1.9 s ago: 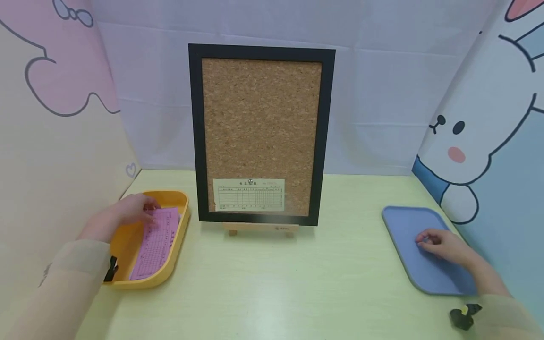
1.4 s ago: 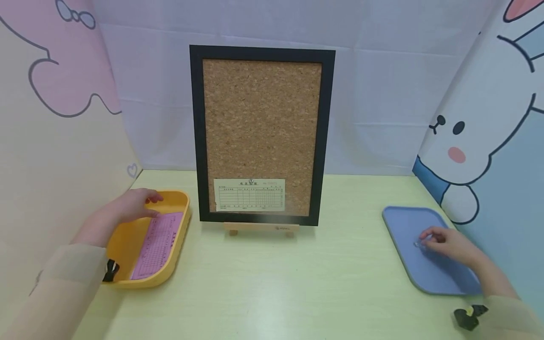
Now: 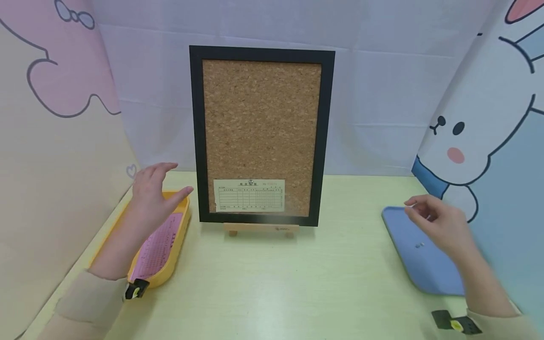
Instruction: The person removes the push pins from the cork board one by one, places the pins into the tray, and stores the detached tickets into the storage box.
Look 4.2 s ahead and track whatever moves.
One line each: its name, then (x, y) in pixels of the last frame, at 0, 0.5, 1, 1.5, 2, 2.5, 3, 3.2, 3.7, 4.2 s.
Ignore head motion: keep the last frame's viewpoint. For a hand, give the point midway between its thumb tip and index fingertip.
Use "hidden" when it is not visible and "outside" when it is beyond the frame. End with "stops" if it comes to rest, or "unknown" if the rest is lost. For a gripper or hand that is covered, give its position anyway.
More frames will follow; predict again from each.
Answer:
left hand: (182, 177) (199, 178) (211, 181) (215, 183) (217, 186) (218, 188) (223, 192) (225, 193) (229, 200) (229, 200)
right hand: (403, 209) (377, 202) (345, 198) (311, 198) (282, 192) (262, 187) (258, 186) stops

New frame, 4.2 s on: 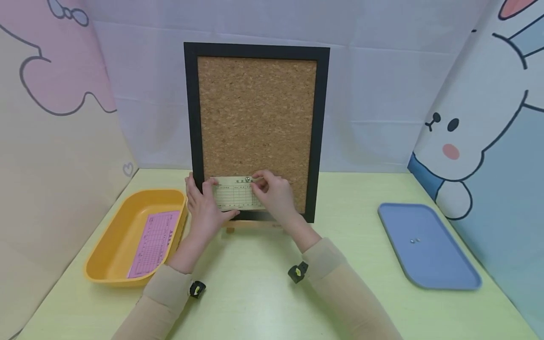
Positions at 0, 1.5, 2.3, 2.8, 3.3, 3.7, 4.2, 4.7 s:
left hand: (225, 197) (217, 197) (214, 196) stops

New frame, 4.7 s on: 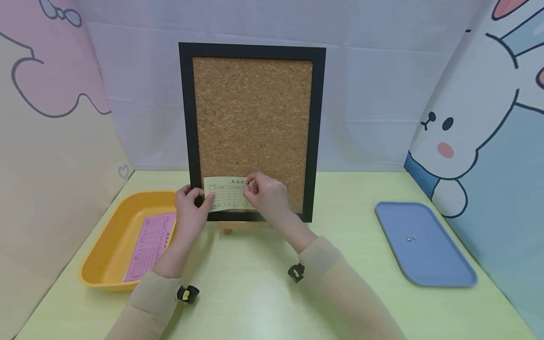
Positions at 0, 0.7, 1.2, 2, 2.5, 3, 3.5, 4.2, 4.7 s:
pale yellow ticket: (239, 194) (234, 190) (228, 184) (210, 176) (193, 171) (174, 180) (157, 191) (145, 215) (140, 229)
small metal push pin: (246, 182) (263, 184) (289, 182) (348, 172) (384, 167) (409, 167) (420, 174) (417, 193) (411, 208)
left hand: (209, 196) (202, 194) (194, 187) (173, 169) (156, 155) (142, 156) (131, 163) (130, 187) (132, 201)
right hand: (246, 183) (264, 185) (291, 183) (349, 174) (386, 170) (411, 169) (421, 177) (416, 196) (409, 209)

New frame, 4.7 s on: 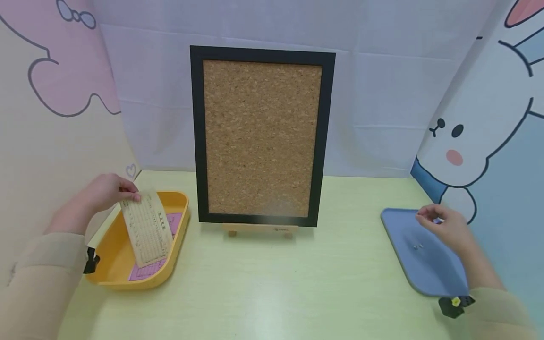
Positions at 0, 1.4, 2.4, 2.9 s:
pale yellow ticket: (147, 228) (156, 245) stops
small metal push pin: (418, 214) (405, 238) stops
left hand: (139, 200) (159, 218) (162, 201) (167, 181)
right hand: (417, 216) (404, 239) (411, 228) (404, 212)

